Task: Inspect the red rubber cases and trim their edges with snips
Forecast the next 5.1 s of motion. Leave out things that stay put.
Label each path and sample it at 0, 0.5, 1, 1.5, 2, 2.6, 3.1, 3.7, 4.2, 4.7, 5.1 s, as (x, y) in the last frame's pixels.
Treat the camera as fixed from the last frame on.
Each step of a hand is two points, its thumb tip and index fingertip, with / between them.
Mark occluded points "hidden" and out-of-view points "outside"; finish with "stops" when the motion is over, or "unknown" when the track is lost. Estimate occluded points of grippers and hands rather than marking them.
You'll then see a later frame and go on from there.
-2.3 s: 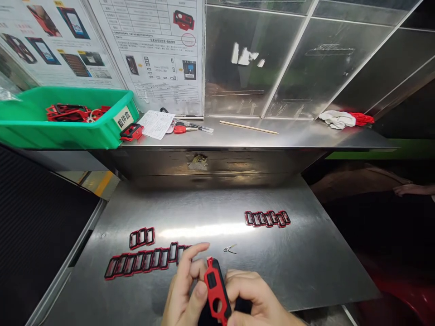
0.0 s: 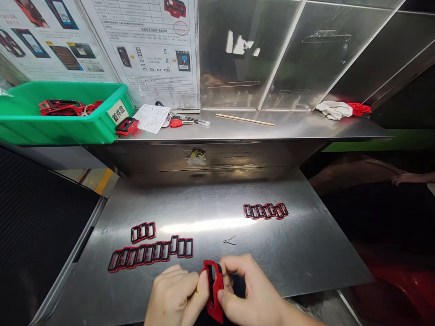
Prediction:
small yellow-handled snips: (230, 241) (230, 241) (230, 241) (230, 241) (230, 241) (230, 241) (228, 237) (225, 231) (214, 264) (206, 271) (203, 270)
red and black rubber case: (214, 290) (209, 271) (202, 275) (206, 285) (207, 279) (201, 271) (195, 259) (194, 257) (195, 256) stops
left hand: (204, 276)/(194, 314) (195, 258)/(192, 292) (193, 263)/(198, 283) (194, 259)/(202, 288) (195, 259)/(203, 283) (195, 253)/(209, 298) (191, 244)/(208, 280) (188, 243)/(204, 277) (192, 242)/(197, 285) (193, 243)/(201, 275) (195, 243)/(196, 279)
right hand: (220, 299)/(231, 300) (210, 294)/(213, 298) (221, 260)/(214, 274) (215, 264)/(206, 280) (212, 259)/(204, 278) (215, 258)/(215, 279) (216, 234)/(216, 235) (227, 233)/(220, 231) (213, 276)/(209, 265) (204, 275)/(204, 274) (200, 274)/(207, 285)

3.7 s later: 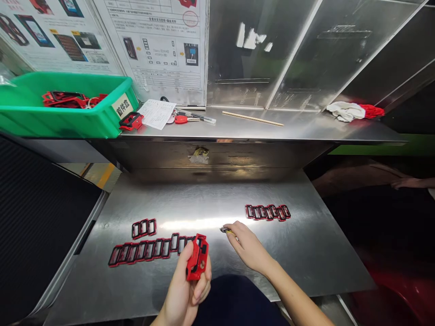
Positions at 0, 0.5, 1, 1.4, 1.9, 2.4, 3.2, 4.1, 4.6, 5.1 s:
small yellow-handled snips: (228, 232) (218, 268) (209, 274) (206, 273) (224, 242) hidden hidden hidden hidden hidden
red and black rubber case: (197, 258) (199, 258) (200, 258) (201, 257) (199, 258) (199, 259) (210, 267) (206, 272) (208, 267) (208, 265)
left hand: (191, 243)/(206, 279) (196, 243)/(200, 287) (197, 244)/(203, 277) (199, 245)/(199, 280) (196, 241)/(210, 277) (195, 242)/(208, 281) (207, 249)/(217, 284) (208, 255)/(194, 307) (207, 251)/(198, 303) (208, 248)/(199, 298)
right hand: (229, 234)/(223, 231) (217, 280)/(214, 268) (208, 278)/(208, 277) (204, 277)/(211, 289) (224, 242)/(242, 246) (214, 245)/(211, 231) (218, 275)/(200, 252) (216, 244)/(213, 263) (215, 238)/(218, 261) (215, 238)/(220, 260)

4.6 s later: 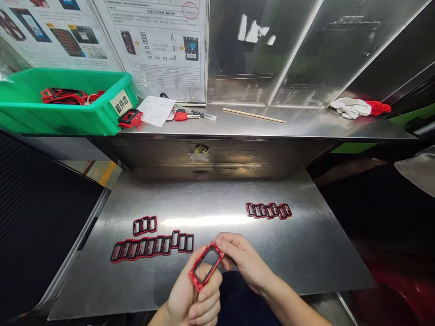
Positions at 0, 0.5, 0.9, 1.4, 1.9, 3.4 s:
red and black rubber case: (207, 265) (207, 263) (207, 269) (205, 242) (164, 218) (156, 221)
red and black rubber case: (250, 209) (250, 209) (250, 209) (250, 209) (250, 209) (217, 262)
left hand: (206, 249)/(196, 300) (207, 247)/(198, 296) (202, 251)/(204, 299) (200, 227)/(212, 250) (170, 218)/(164, 222) (212, 251)/(212, 266)
right hand: (214, 237)/(217, 259) (214, 236)/(220, 258) (215, 240)/(212, 263) (223, 217)/(219, 224) (247, 215)/(250, 212) (237, 282)/(227, 285)

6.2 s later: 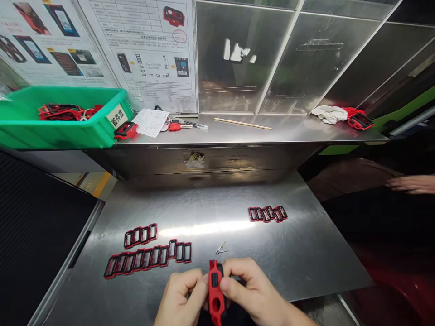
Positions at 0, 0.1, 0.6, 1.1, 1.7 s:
red and black rubber case: (215, 292) (222, 270) (347, 312) hidden hidden
left hand: (212, 271)/(203, 310) (216, 270)/(203, 308) (228, 275)/(211, 310) (231, 274)/(215, 307) (228, 273)/(214, 300)
right hand: (219, 282)/(226, 300) (228, 264)/(234, 281) (326, 294)/(350, 304) (268, 231)/(270, 230) (243, 218)/(245, 214)

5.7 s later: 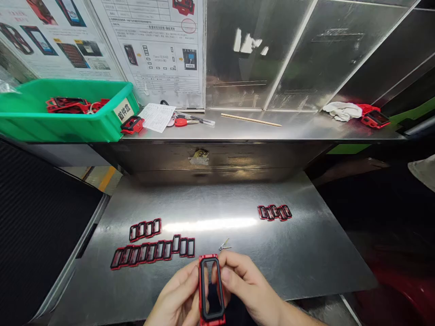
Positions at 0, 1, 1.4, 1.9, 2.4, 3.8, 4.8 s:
small yellow-handled snips: (224, 245) (224, 245) (224, 245) (224, 245) (225, 245) (216, 285) (224, 238)
red and black rubber case: (211, 289) (218, 279) (218, 284) (214, 281) (195, 273) (203, 266) (196, 265)
left hand: (199, 265)/(209, 295) (212, 255)/(227, 267) (216, 261)/(229, 265) (207, 257)/(221, 272) (195, 249)/(207, 284) (202, 246)/(206, 273) (192, 247)/(207, 274)
right hand: (219, 272)/(216, 288) (220, 258)/(227, 291) (217, 256)/(227, 289) (219, 255)/(229, 291) (224, 253)/(224, 243) (217, 289)/(215, 293) (227, 241)/(238, 237)

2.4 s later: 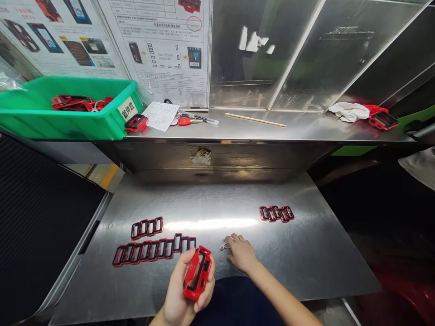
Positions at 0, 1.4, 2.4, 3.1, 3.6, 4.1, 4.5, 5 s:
small yellow-handled snips: (226, 244) (218, 286) (226, 238) hidden hidden (232, 238) stops
red and black rubber case: (197, 273) (205, 266) (198, 265) (204, 266) (205, 268) (195, 273) stops
left hand: (197, 249)/(208, 285) (205, 246)/(208, 273) (194, 247)/(209, 274) (200, 247)/(210, 279) (200, 249)/(210, 284) (198, 252)/(202, 288) (200, 253)/(202, 290) (202, 252)/(206, 291)
right hand: (225, 253)/(225, 243) (219, 290)/(217, 294) (229, 242)/(241, 237) (210, 263)/(199, 242) (214, 258)/(203, 241) (216, 249)/(198, 251) (213, 254)/(198, 254) (213, 251)/(203, 258)

